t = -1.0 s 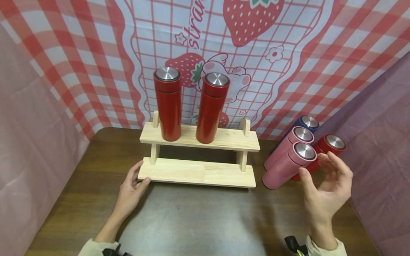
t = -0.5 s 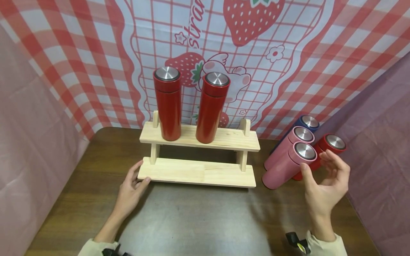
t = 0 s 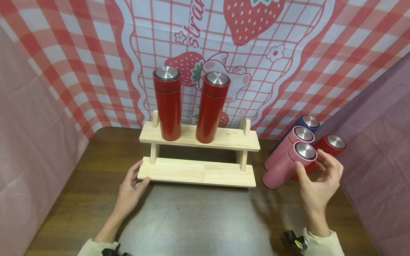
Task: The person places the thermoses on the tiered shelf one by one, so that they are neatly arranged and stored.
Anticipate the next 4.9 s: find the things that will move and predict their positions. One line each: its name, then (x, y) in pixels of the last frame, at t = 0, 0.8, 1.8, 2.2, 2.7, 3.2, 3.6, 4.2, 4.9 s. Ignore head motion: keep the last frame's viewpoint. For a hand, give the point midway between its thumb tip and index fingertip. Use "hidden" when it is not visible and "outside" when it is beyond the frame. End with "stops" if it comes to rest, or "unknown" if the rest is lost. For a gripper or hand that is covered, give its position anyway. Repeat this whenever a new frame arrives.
right hand: (310, 156) (303, 157) (302, 157) (302, 157) (303, 157) (307, 158) (309, 160) (304, 161) (303, 148)

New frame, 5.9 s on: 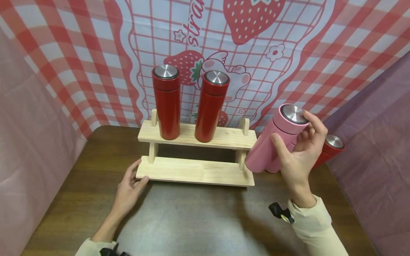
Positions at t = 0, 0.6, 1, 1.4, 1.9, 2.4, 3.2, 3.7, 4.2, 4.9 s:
pink thermos with steel lid: (275, 139) (265, 125) (259, 117) (251, 113) (246, 110) stops
right hand: (291, 122) (280, 105) (273, 99) (264, 93) (258, 92) (258, 92) (258, 93) (259, 93) (269, 100) (281, 118)

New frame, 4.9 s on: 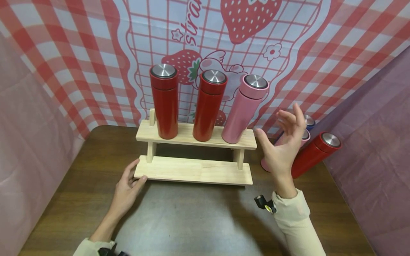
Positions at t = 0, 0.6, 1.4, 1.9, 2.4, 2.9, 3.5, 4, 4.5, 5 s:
right hand: (278, 116) (292, 130) (313, 136) (310, 135) (303, 135) (299, 136) (296, 137) stops

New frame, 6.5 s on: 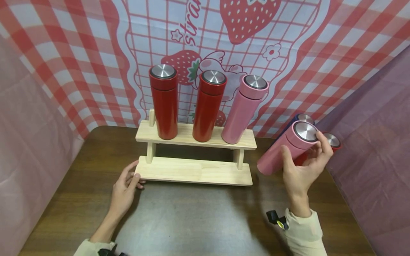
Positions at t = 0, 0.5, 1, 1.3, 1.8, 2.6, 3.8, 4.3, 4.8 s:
pink thermos with steel lid: (286, 148) (278, 151) (261, 155) (250, 155) (229, 156) (201, 151) (176, 146) (168, 145) (160, 145)
right hand: (302, 138) (294, 140) (276, 144) (263, 144) (243, 144) (210, 138) (182, 130) (172, 131) (164, 132)

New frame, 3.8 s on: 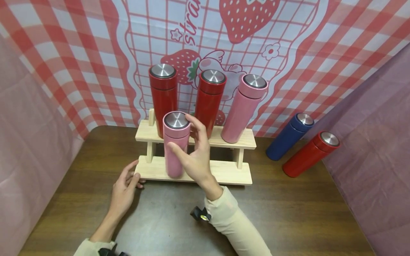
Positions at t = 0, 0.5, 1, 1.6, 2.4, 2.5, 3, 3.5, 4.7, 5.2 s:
pink thermos with steel lid: (176, 145) (168, 145) (160, 145) stops
right hand: (182, 129) (172, 130) (164, 132) (162, 135) (164, 135) (165, 135) (179, 135) (199, 135) (263, 134) (292, 136)

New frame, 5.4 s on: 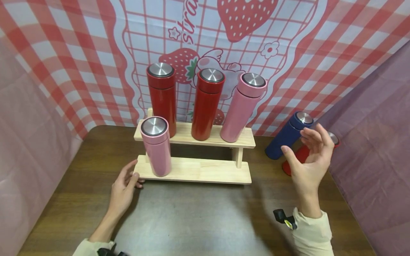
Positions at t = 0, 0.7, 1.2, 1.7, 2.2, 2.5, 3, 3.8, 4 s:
right hand: (302, 136) (325, 135) (334, 136) (332, 138) (328, 140) stops

